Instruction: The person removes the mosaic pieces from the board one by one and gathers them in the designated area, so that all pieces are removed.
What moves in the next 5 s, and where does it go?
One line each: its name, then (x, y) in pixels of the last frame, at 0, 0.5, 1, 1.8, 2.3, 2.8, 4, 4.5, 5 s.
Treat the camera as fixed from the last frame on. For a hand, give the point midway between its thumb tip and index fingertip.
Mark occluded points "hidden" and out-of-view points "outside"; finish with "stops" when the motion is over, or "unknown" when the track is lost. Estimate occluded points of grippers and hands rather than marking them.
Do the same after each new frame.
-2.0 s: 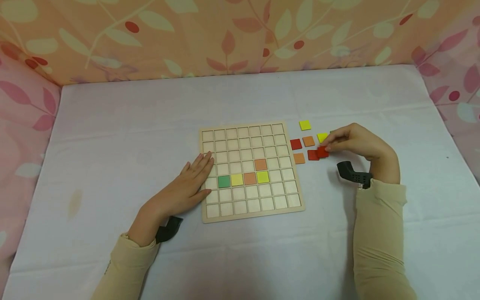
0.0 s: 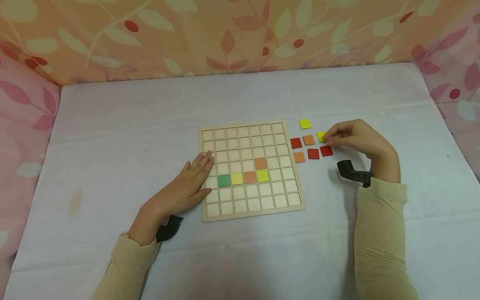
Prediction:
orange square tile: (260, 163) (260, 163) (260, 163) (260, 163) (260, 163) (260, 163) (260, 165) (262, 164) (270, 161)
right hand: (326, 141) (312, 143) (300, 146) (281, 155) (270, 159) (263, 160) (261, 164) (264, 162) (271, 159)

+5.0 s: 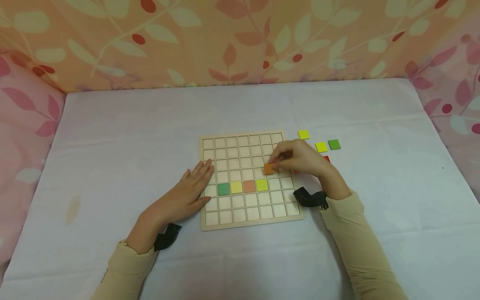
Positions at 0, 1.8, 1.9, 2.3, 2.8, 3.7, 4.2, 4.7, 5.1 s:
orange square tile: (269, 169) (299, 158) (300, 158) (305, 158) (311, 156) (316, 156) (322, 155) (327, 154) (332, 154)
right hand: (271, 167) (302, 155) (303, 155) (306, 154) (312, 153) (318, 153) (325, 151) (331, 150) (334, 150)

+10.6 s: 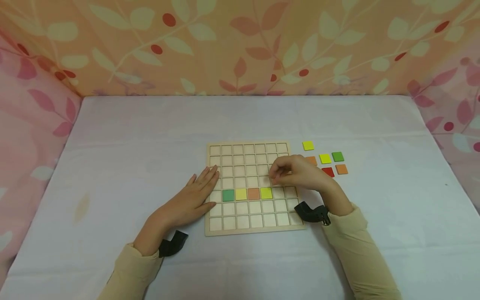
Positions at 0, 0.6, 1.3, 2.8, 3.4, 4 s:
right hand: (271, 182) (259, 188) (249, 194) (228, 195) stops

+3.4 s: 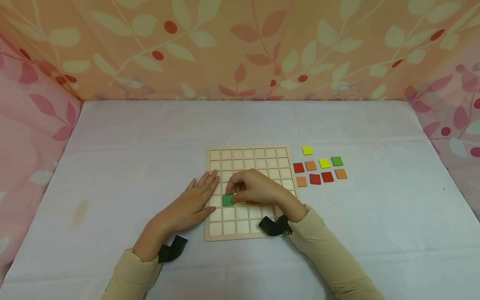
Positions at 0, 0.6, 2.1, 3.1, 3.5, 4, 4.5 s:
green square tile: (228, 200) (228, 200) (251, 197) (287, 195) (292, 196) (300, 195) (305, 196)
right hand: (228, 199) (228, 199) (252, 196) (289, 193) (295, 193) (302, 191) (307, 193)

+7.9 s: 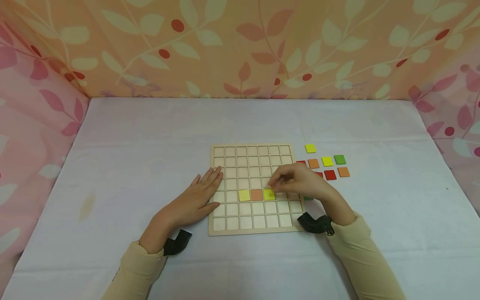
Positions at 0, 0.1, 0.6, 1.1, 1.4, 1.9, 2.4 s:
right hand: (271, 191) (269, 191) (257, 193) (250, 190) (247, 192) stops

